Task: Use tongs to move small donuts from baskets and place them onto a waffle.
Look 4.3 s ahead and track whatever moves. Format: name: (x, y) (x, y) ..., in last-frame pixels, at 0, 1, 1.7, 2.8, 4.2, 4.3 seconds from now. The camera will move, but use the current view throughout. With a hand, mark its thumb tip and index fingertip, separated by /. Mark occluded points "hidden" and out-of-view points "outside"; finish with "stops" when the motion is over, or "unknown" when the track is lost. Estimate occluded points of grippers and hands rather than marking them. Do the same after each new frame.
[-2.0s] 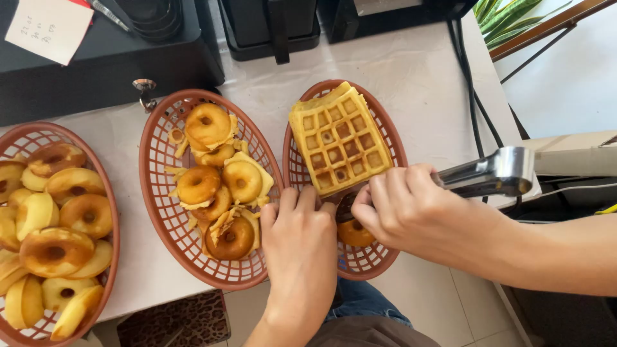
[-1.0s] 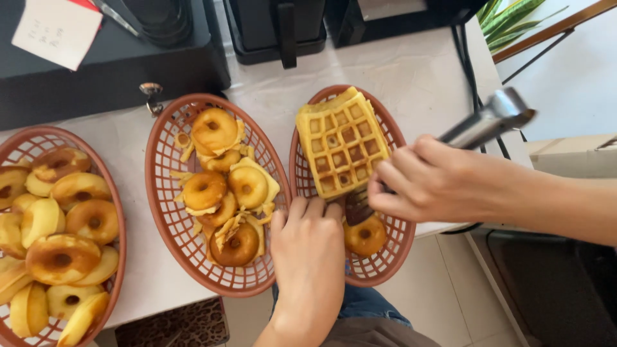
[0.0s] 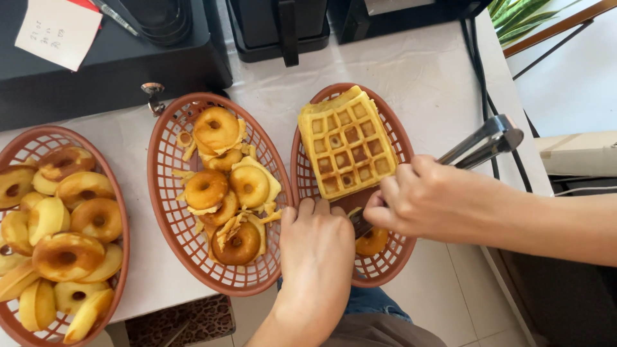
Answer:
metal tongs: (440, 172) (438, 160) (446, 136) (418, 150) (429, 154) (442, 146)
small golden donut: (370, 237) (370, 237) (372, 210) (379, 220) (375, 231) (375, 231)
left hand: (337, 224)/(334, 226) (342, 223)/(342, 227) (344, 222)/(344, 218) (343, 223)/(340, 224) (341, 228)/(339, 226) (338, 228)/(335, 223)
right hand: (399, 189)/(400, 188) (406, 192)/(402, 189) (402, 157)/(395, 160) (386, 182)/(381, 181) (399, 179)/(391, 178) (410, 168)/(400, 165)

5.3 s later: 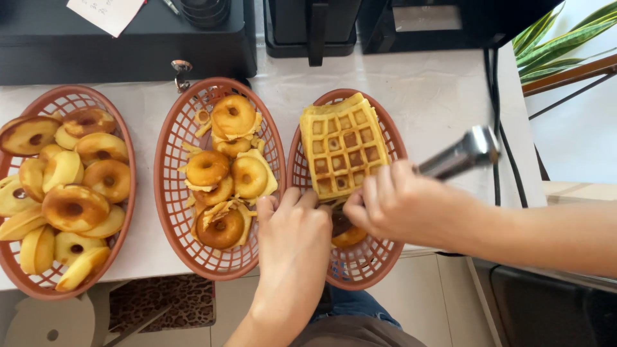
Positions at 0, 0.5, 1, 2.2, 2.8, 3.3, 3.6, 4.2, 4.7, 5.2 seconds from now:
metal tongs: (419, 180) (437, 160) (437, 161) (424, 175) (405, 175) (432, 169) (429, 170) (435, 171) (426, 175) (430, 181)
right hand: (372, 182)/(376, 179) (404, 178)/(396, 172) (404, 178)/(395, 171) (390, 190)/(376, 181) (368, 185)/(374, 180) (395, 190)/(391, 185) (394, 189)/(392, 188) (401, 183)/(393, 179) (394, 194)/(385, 187) (389, 192)/(388, 189)

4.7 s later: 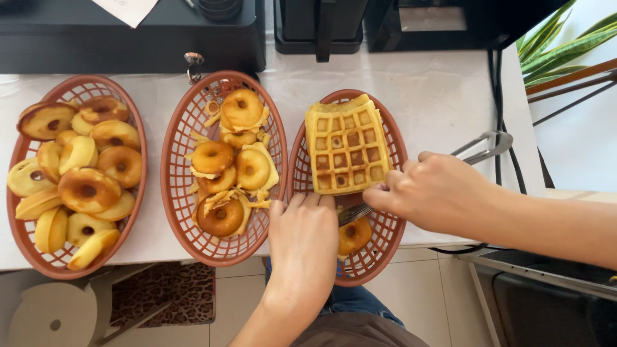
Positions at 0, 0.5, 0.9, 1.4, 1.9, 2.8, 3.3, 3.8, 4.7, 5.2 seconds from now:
metal tongs: (426, 176) (429, 182) (423, 179) (418, 187) (416, 217) (474, 159) (479, 168) (488, 123) (441, 172) (420, 163)
left hand: (327, 218)/(329, 211) (326, 217)/(324, 219) (324, 219)/(320, 220) (319, 211)/(324, 205) (326, 224)/(325, 215) (244, 225)/(236, 197) (344, 245)/(335, 220) (369, 242)/(346, 205) (366, 261)/(346, 225) (366, 259)/(347, 225)
right hand: (394, 194)/(385, 187) (389, 191)/(388, 189) (384, 189)/(383, 185) (364, 202)/(366, 195) (357, 207)/(370, 196) (429, 179)/(419, 165) (439, 199)/(396, 191) (428, 167)/(402, 155) (386, 193)/(391, 191) (376, 201)/(390, 201)

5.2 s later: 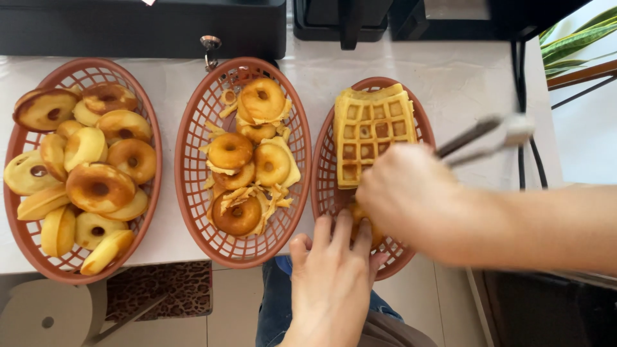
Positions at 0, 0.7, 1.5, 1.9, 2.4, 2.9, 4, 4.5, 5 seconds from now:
metal tongs: (442, 160) (445, 153) (524, 201) (479, 192) (435, 210) (433, 270) (453, 200) (563, 184) (529, 208)
left hand: (382, 258)/(362, 222) (342, 235)/(340, 206) (345, 227)/(356, 198) (335, 250)/(333, 221) (359, 269)/(350, 238) (332, 237)/(335, 205) (341, 217)/(340, 208) (361, 240)/(375, 215) (374, 248)/(370, 212)
right hand: (393, 198)/(407, 198) (387, 193)/(397, 195) (462, 200)/(452, 190) (418, 189)/(409, 180) (411, 183)/(390, 185) (379, 209)/(396, 207) (401, 193)/(406, 190) (489, 173)/(488, 175) (453, 221)/(435, 205)

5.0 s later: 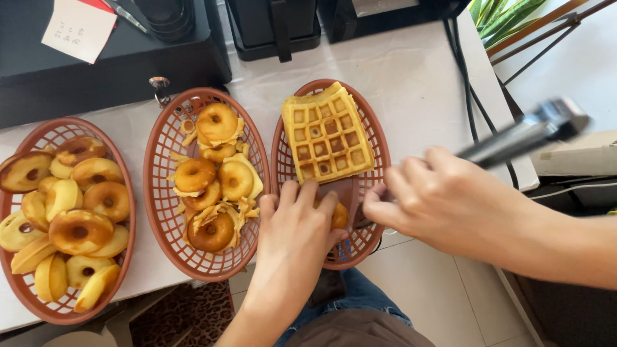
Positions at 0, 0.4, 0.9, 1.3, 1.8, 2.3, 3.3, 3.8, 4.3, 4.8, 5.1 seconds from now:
metal tongs: (468, 164) (419, 160) (391, 185) (421, 136) (476, 155) (447, 153) (425, 155) (407, 121) (414, 53) (405, 119) (434, 117)
small golden donut: (336, 214) (334, 211) (329, 208) (334, 211) (335, 212) (340, 210) (328, 217) (327, 185) (328, 124) stops
left hand: (343, 233)/(330, 200) (326, 221)/(333, 196) (323, 222)/(329, 203) (329, 229)/(329, 194) (338, 234)/(326, 193) (333, 232)/(325, 200) (308, 212)/(304, 179) (252, 221)/(245, 191) (182, 242)/(171, 219) (170, 205)/(164, 184) (172, 189)/(165, 180)
right hand: (406, 192)/(385, 180) (367, 190)/(366, 182) (356, 194)/(362, 184) (375, 171)/(376, 166) (396, 191)/(405, 176) (403, 195)/(409, 196) (412, 201)/(416, 190) (374, 181)/(384, 168) (374, 102)/(415, 87) (353, 184)/(366, 149) (379, 174)/(392, 138)

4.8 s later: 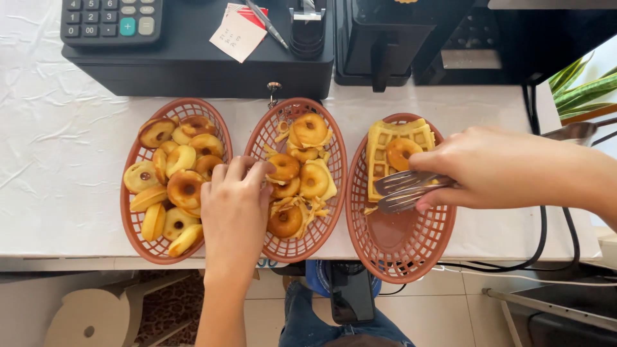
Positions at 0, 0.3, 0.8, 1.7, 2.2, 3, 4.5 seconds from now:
metal tongs: (482, 164) (507, 167) (538, 170) (453, 193) (461, 213) (448, 215) (460, 262)
small golden donut with ragged edge: (281, 168) (285, 166) (401, 230) (389, 230) stops
left hand: (266, 189)/(269, 170) (276, 175)/(274, 167) (380, 235)/(381, 229) (370, 221)/(371, 220) (372, 223)/(373, 222) (371, 220)/(374, 221) (370, 213)/(371, 229)
right hand: (422, 208)/(439, 182) (446, 206)/(463, 178) (461, 210)/(454, 191) (406, 204)/(408, 197) (402, 213)/(410, 202) (381, 231)/(401, 215) (388, 224)/(411, 228)

